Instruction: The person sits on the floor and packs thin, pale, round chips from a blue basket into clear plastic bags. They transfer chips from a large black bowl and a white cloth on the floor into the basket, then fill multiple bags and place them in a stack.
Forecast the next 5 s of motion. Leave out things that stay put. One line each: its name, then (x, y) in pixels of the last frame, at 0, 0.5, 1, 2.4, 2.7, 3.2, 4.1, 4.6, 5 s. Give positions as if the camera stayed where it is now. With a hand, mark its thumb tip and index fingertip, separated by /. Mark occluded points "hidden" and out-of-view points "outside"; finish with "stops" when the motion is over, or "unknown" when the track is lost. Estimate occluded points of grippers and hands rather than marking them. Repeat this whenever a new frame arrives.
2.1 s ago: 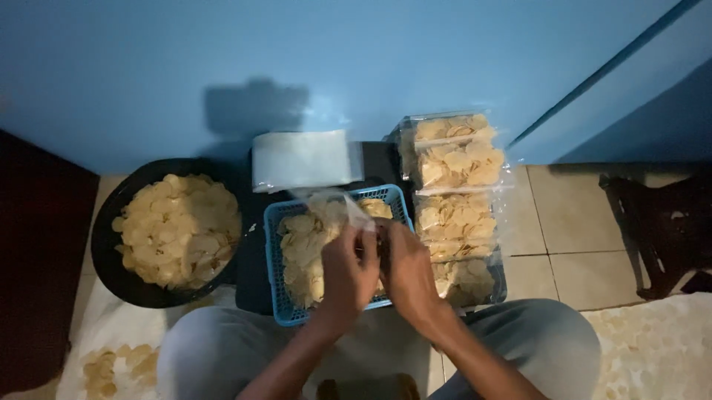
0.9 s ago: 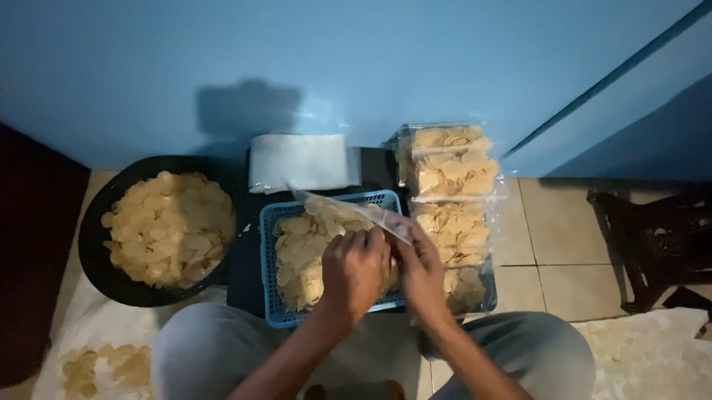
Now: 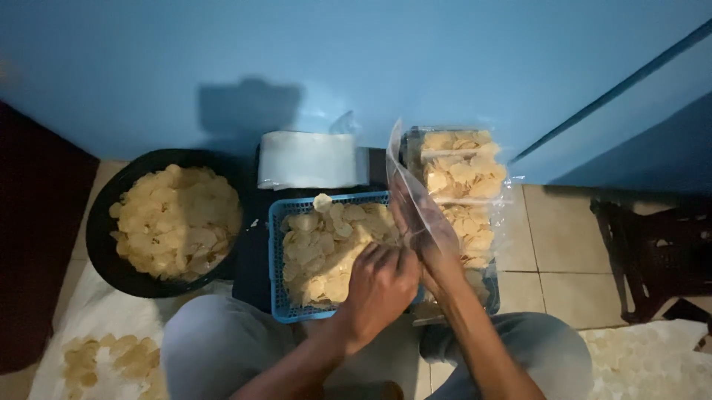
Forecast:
clear plastic bag: (416, 202) (438, 228) (440, 255) (422, 252) (424, 255) (438, 255) (463, 233) (442, 238) (444, 250)
left hand: (410, 257)/(409, 259) (404, 263)/(367, 237) (367, 206)/(372, 197) (384, 236)/(378, 268) (369, 208)/(371, 238) (363, 211)/(370, 245) (442, 299)/(434, 307) (424, 276)/(413, 268) (371, 210)/(381, 212)
right hand: (422, 209)/(405, 197) (454, 193)/(408, 177) (433, 225)/(376, 207) (406, 225)/(403, 191) (380, 240)/(402, 210) (397, 224)/(421, 177) (460, 171)/(445, 158) (444, 195)/(403, 181) (443, 205)/(411, 187)

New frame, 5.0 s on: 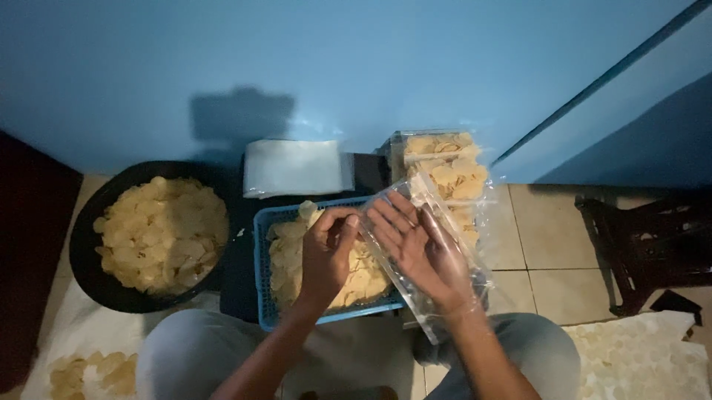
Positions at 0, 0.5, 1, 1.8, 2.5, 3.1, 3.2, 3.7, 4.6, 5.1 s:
clear plastic bag: (425, 253) (435, 255) (432, 251) (427, 244) (384, 262) (377, 259) (368, 259) (339, 225) (269, 193) (263, 223)
left hand: (352, 216)/(362, 218) (359, 215)/(371, 219) (360, 217)/(367, 226) (349, 208)/(356, 223) (365, 216)/(376, 216) (370, 226)/(366, 229) (356, 225)/(362, 225) (325, 193)/(337, 203) (234, 164)/(292, 189) (243, 207)/(288, 211)
right hand: (423, 209)/(391, 192) (444, 207)/(413, 183) (446, 203)/(416, 180) (442, 197)/(404, 178) (373, 235)/(357, 215) (359, 247)/(350, 222) (354, 247)/(347, 220) (361, 266)/(359, 215) (366, 255)/(377, 259) (364, 246)/(362, 240)

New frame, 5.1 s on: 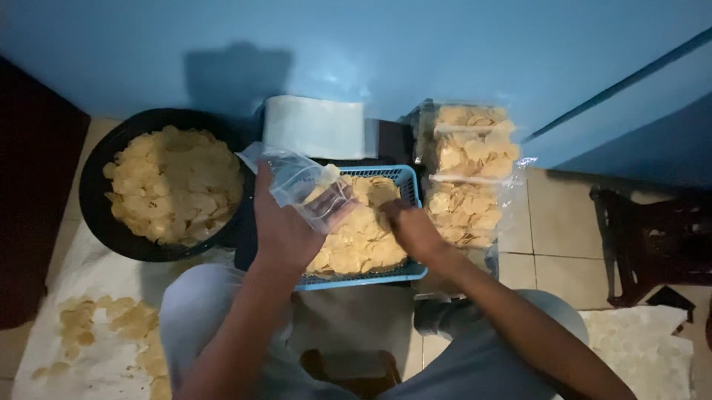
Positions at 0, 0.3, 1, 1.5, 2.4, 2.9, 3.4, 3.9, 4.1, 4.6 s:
clear plastic bag: (298, 184) (315, 186) (324, 196) (375, 185) (371, 187) (356, 169) (364, 186) (372, 189) (365, 192) (372, 188)
handful of pale chips: hidden hidden hidden hidden hidden hidden hidden hidden (395, 232) (427, 187)
left hand: (280, 165)/(322, 175) (278, 163)/(333, 180) (286, 174)/(332, 190) (363, 200)/(311, 166) (379, 223)/(386, 152) (375, 192)/(355, 118) (379, 216)/(343, 139) (383, 223)/(350, 152) stops
right hand: (387, 218)/(384, 213) (359, 225)/(364, 197) (383, 215)/(374, 196) (406, 193)/(395, 190) (404, 195)/(403, 194) (420, 185)/(420, 187) (382, 249)/(389, 231) (385, 255)/(391, 255) (396, 240)/(406, 243) (436, 188)/(441, 187)

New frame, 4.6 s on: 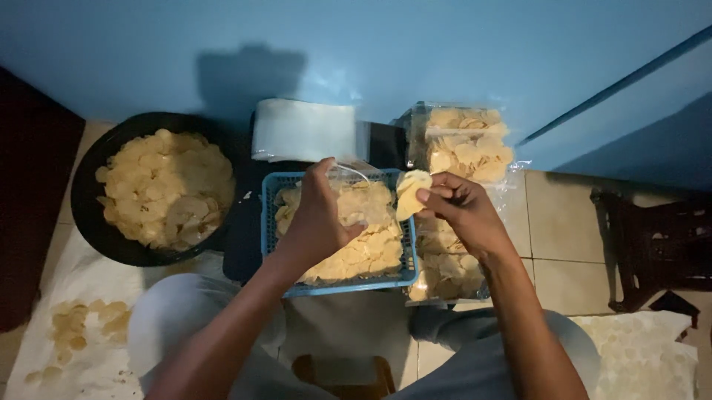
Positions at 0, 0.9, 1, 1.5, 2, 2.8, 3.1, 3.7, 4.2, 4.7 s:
clear plastic bag: (356, 194) (364, 197) (362, 196) (354, 190) (345, 188) (349, 188) (353, 189) (353, 190) (362, 196) (370, 202)
handful of pale chips: (412, 193) (371, 192) hidden hidden hidden hidden hidden hidden hidden hidden
handful of pale chips: hidden hidden hidden hidden hidden hidden (372, 249) (383, 214) (410, 176) (389, 174)
left hand: (365, 230)/(333, 163) (381, 236)/(347, 160) (380, 233)/(344, 157) (375, 223)/(327, 146) (371, 216)/(323, 144) (372, 222)/(331, 148) (372, 220)/(333, 147) (374, 225)/(334, 149) (377, 231)/(344, 157) (386, 238)/(353, 158)
right hand: (419, 194)/(426, 194) (401, 192)/(389, 179) (410, 189)/(395, 178) (378, 230)/(384, 220) (376, 216)/(381, 220) (365, 256)/(375, 235) (365, 261)/(372, 240) (378, 230)/(388, 222) (409, 186)/(416, 167) (400, 184)/(408, 172)

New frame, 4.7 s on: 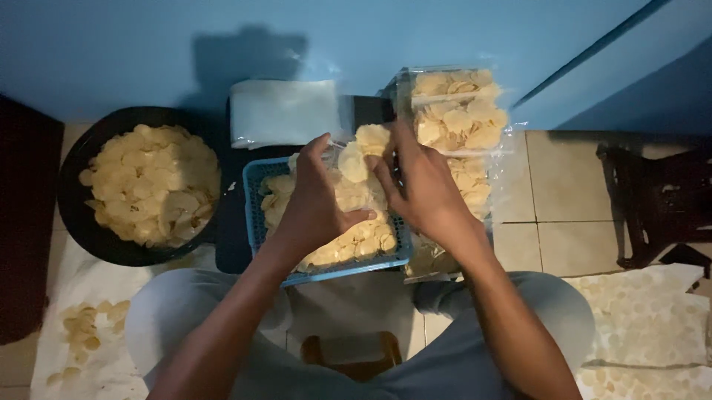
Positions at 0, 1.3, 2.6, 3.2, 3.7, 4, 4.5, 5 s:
clear plastic bag: (352, 183) (353, 179) (300, 158) (294, 150) (294, 153) (301, 154) (331, 165) (341, 177)
handful of pale chips: (364, 152) (359, 176) hidden hidden hidden hidden hidden hidden
left hand: (372, 219)/(328, 137) (380, 225)/(329, 139) (335, 171)/(255, 110) (331, 166)/(244, 106) (328, 176)/(248, 110) (334, 173)/(255, 107) (358, 201)/(297, 112) (358, 215)/(318, 135)
right hand: (377, 162)/(385, 148) (381, 179)/(362, 160) (362, 212)/(359, 202) (331, 202)/(329, 175) (355, 185)/(373, 191) (366, 201)/(369, 193) (342, 221)/(350, 214) (393, 163)/(404, 148)

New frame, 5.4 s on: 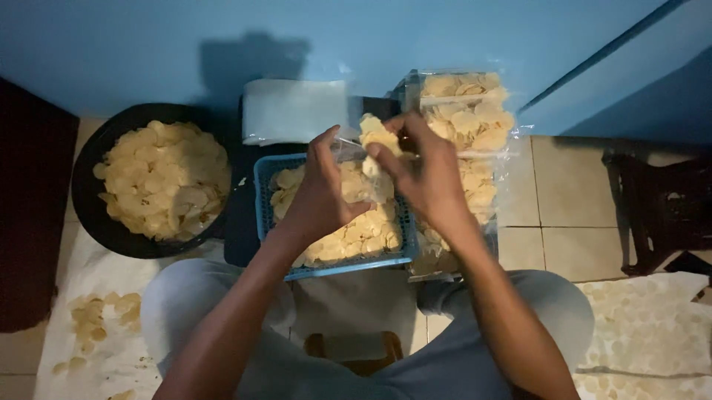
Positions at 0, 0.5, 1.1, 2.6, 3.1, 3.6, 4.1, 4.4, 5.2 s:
clear plastic bag: (358, 178) (358, 174) (335, 153) (318, 147) (332, 152) (336, 159) (356, 177) (364, 182) (364, 191)
handful of pale chips: hidden hidden hidden hidden (375, 173) (376, 173) (389, 142) (366, 174) hidden
left hand: (375, 211)/(339, 131) (373, 210)/(335, 128) (369, 184)/(311, 111) (344, 161)/(276, 100) (362, 182)/(294, 106) (367, 192)/(307, 116) (377, 211)/(333, 121) (381, 220)/(349, 127) (338, 177)/(332, 181)
right hand: (372, 149)/(387, 131) (375, 153)/(384, 138) (418, 145)/(400, 135) (362, 228)/(364, 190) (377, 203)/(384, 199) (386, 204)/(390, 205) (395, 149)/(396, 157) (378, 183)/(381, 181) (410, 198)/(406, 198)

